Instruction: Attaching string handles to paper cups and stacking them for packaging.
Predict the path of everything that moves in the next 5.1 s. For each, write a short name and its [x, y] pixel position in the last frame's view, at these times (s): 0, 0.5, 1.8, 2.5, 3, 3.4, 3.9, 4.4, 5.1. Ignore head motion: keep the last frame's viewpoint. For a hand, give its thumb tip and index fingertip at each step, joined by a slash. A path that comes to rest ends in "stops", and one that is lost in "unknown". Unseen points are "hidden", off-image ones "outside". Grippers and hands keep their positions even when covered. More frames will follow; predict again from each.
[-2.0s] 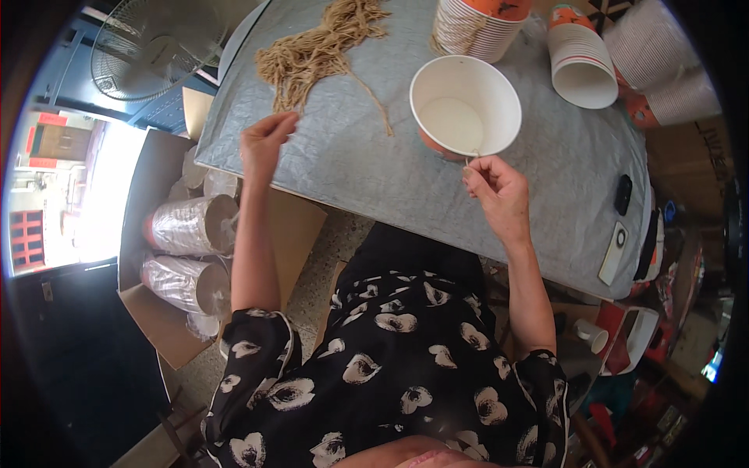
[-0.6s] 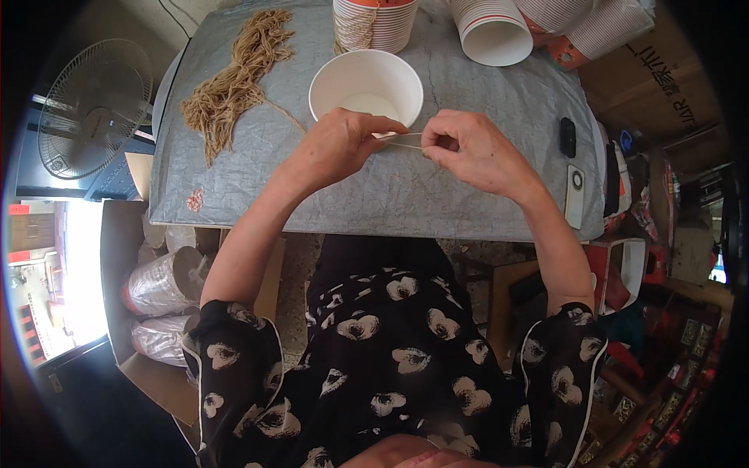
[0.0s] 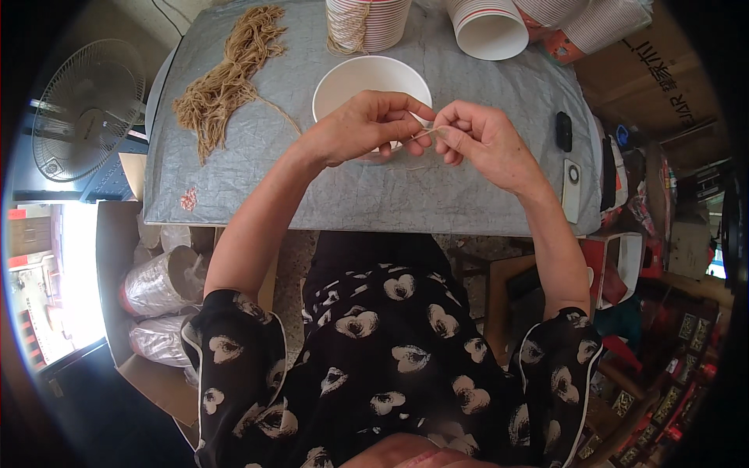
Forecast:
piece of jute string: [426, 133] [409, 137] [399, 145] [392, 138] [390, 138] [392, 140] [395, 143] [398, 143] [398, 155]
left hand: [417, 127]/[429, 123] [392, 136]/[393, 137] [386, 146]/[384, 136] [383, 136]/[384, 132] [383, 144]/[386, 137] stops
right hand: [439, 132]/[438, 138] [417, 131]/[419, 141] [401, 132]/[395, 142] [396, 151]/[399, 140] [397, 148]/[399, 143] [398, 150]/[399, 145] [398, 144]/[396, 145] [403, 139]/[400, 144] [399, 143]/[395, 140]

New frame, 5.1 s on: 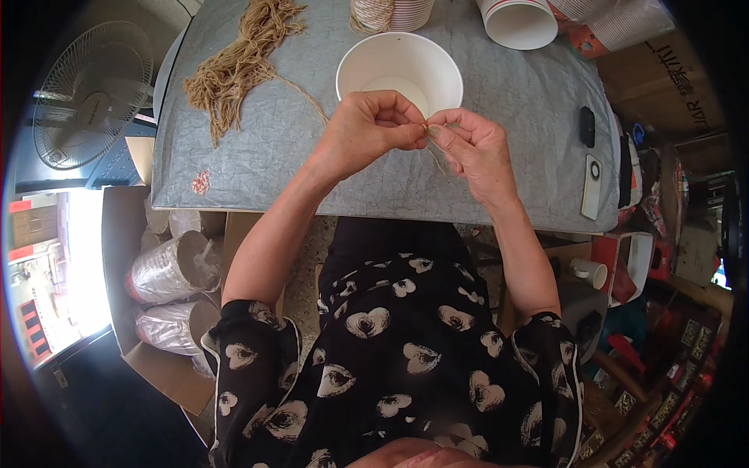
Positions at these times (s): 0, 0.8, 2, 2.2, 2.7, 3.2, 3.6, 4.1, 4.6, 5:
orange Halloween paper bucket: [399, 80] [401, 82] [404, 81] [403, 82] [407, 79] [401, 84] [379, 72] [378, 78] stops
piece of jute string: [431, 140] [432, 137] [435, 132] [437, 131] [440, 118] [474, 112] [506, 96] [491, 124] [478, 138] [504, 130]
left hand: [421, 129]/[420, 126] [423, 131]/[421, 127] [424, 127]/[423, 123] [426, 126]/[428, 117] [434, 117]/[435, 118] [408, 139]/[410, 130] [412, 122]/[411, 110] [470, 187]/[473, 179] [461, 192]/[470, 183] [400, 167]/[398, 164]
right hand: [432, 128]/[427, 124] [438, 131]/[434, 134] [438, 119]/[434, 129] [449, 113]/[444, 125] [451, 107]/[450, 116] [517, 104]/[502, 108] [543, 114]/[526, 107] [522, 141]/[508, 118] [506, 153]/[491, 133] [525, 144]/[517, 124]

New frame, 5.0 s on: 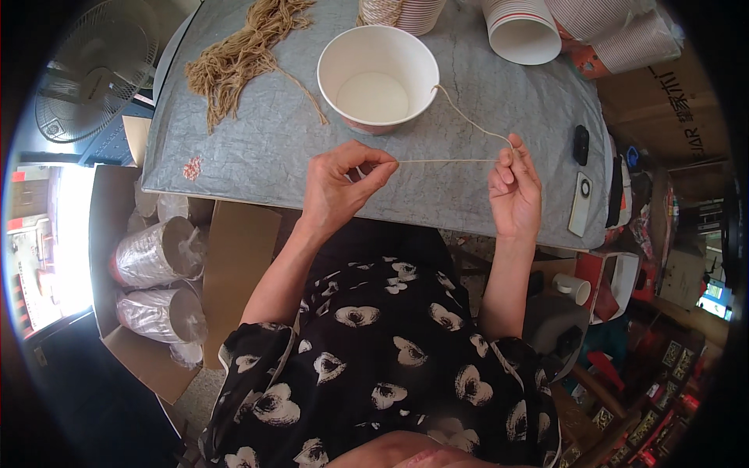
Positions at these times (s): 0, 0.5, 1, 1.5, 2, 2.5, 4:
orange Halloween paper bucket: [378, 80] [378, 80] [378, 80] [387, 74] [373, 109] [364, 126] [364, 99]
piece of jute string: [497, 140] [470, 144] [425, 169] [437, 27] [380, 125] [356, 160] [399, 93]
left hand: [391, 169]/[390, 166] [370, 173]/[368, 170] [392, 189]/[392, 183] [381, 135]/[380, 116] [321, 162]/[334, 150] [320, 182]/[330, 172] [362, 148]/[371, 140]
right hand: [517, 156]/[511, 136] [493, 153]/[493, 135] [417, 183]/[407, 186] [456, 26]/[452, 24] [376, 132]/[382, 139] [360, 160]/[364, 162] [410, 102]/[409, 88]

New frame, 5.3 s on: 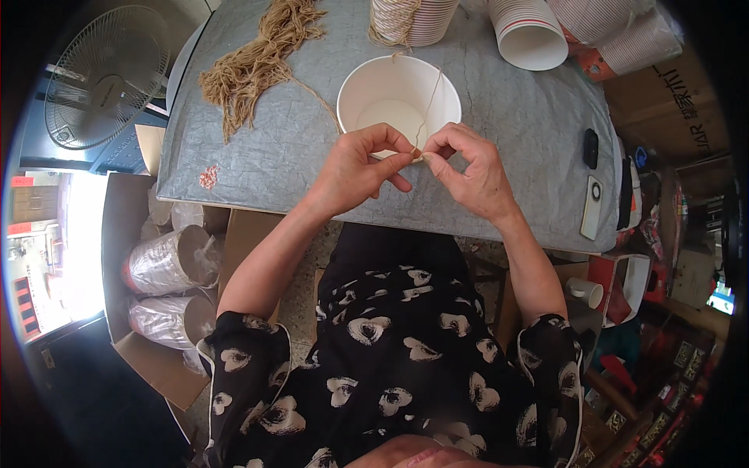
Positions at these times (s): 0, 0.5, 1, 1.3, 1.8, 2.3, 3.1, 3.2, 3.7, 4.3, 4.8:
orange Halloween paper bucket: [398, 108] [396, 108] [379, 112] [385, 116] [409, 120] [432, 137] [431, 132] [433, 133] [434, 134] [432, 139] [435, 157]
piece of jute string: [426, 117] [401, 146] [404, 140] [415, 133] [420, 128] [423, 127] [414, 126] [417, 131] [421, 141] [424, 141] [422, 147]
left hand: [411, 159]/[409, 156] [398, 128]/[401, 98] [393, 125]/[393, 81] [396, 134]/[411, 123] [405, 137]/[411, 134] [413, 140]/[413, 133] [402, 130]/[403, 125] [405, 131]/[407, 127] [408, 139]/[409, 135] [416, 149]/[415, 141] [412, 149]/[413, 141]
right hand: [431, 158]/[432, 152] [420, 158]/[422, 151] [417, 136]/[421, 138] [432, 127]/[432, 131] [436, 116]/[440, 121] [424, 114]/[424, 122] [432, 138]/[432, 124] [424, 147]/[426, 132] [425, 147]/[425, 145] [431, 138]/[425, 143] [430, 144]/[422, 139]

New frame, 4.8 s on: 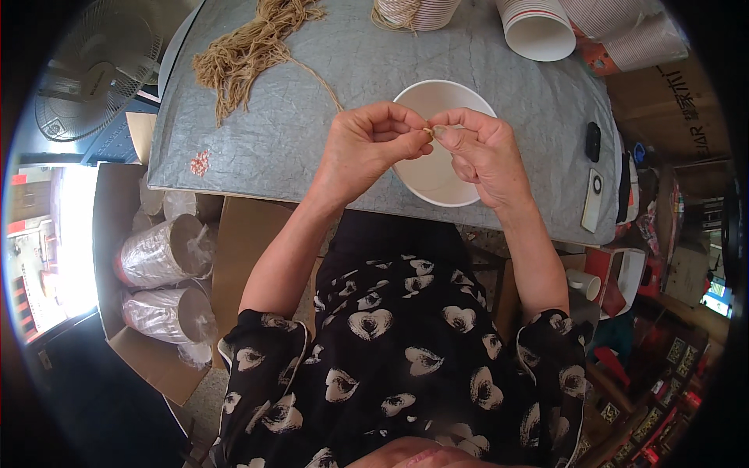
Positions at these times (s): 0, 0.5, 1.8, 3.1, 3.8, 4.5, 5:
orange Halloween paper bucket: [446, 143] [446, 144] [455, 144] [524, 53] [584, 20] hidden outside
piece of jute string: [432, 132] [435, 138] [443, 128] [443, 76] outside hidden outside
left hand: [423, 134]/[423, 126] [428, 141]/[421, 137] [433, 135]/[435, 117] [444, 83]/[456, 72] outside unknown
right hand: [441, 129]/[432, 124] [440, 138]/[440, 141] [456, 116]/[454, 117] [605, 92]/[583, 35] [642, 96]/[614, 52] unknown

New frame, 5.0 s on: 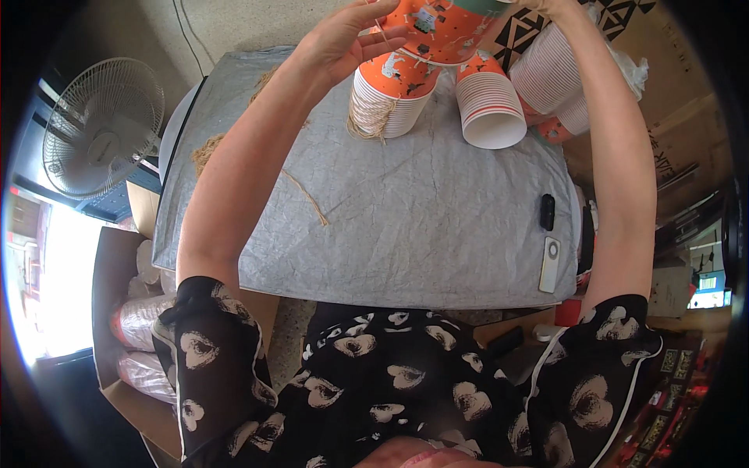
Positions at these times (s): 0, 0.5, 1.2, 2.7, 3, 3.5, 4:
orange Halloween paper bucket: [442, 23] [420, 41] [408, 56] [411, 53] [404, 49] stops
piece of jute string: [386, 40] [402, 80] [390, 106] stops
left hand: outside [388, 8]/[392, 6] [380, 44]/[378, 35] [365, 22]/[366, 34] [332, 105]/[335, 108] [453, 140]/[451, 131] [465, 139]/[459, 135]
right hand: outside [424, 10]/outside [405, 30]/outside [411, 53]/[417, 7] [493, 60]/[495, 39] [514, 123]/[519, 118] [512, 132]/[518, 124]

